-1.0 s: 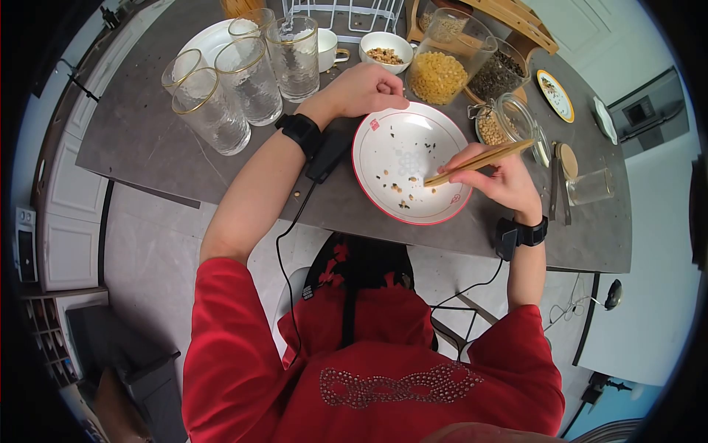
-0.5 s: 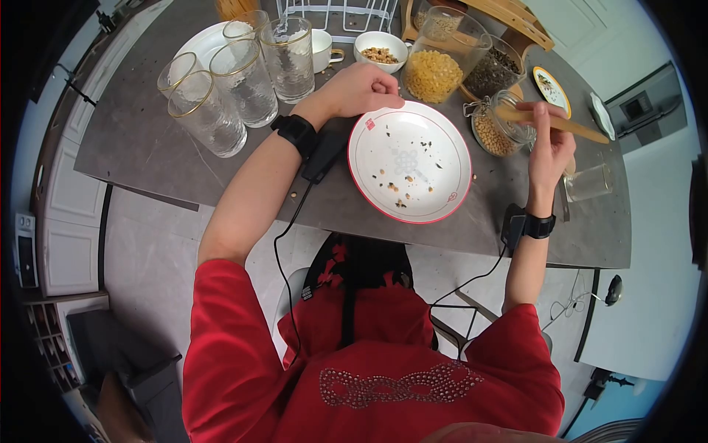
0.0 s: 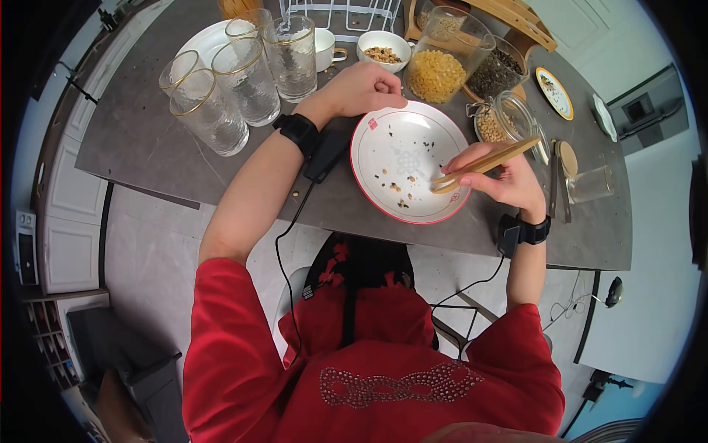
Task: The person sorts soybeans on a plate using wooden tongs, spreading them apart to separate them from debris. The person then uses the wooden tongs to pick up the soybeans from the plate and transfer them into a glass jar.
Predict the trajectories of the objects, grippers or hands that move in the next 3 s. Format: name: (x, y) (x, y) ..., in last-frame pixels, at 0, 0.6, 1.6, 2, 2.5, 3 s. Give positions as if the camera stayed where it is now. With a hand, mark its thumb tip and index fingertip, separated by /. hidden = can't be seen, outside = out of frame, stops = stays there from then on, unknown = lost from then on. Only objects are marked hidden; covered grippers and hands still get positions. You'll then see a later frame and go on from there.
wooden tongs: (487, 163) (566, 126) (509, 146) (551, 133) (528, 139) (469, 163)
right hand: (459, 179)/(456, 171) (550, 108)/(544, 110) (485, 157)/(490, 157) (528, 125)/(526, 121) (510, 135)/(508, 122) (443, 180)/(437, 165)

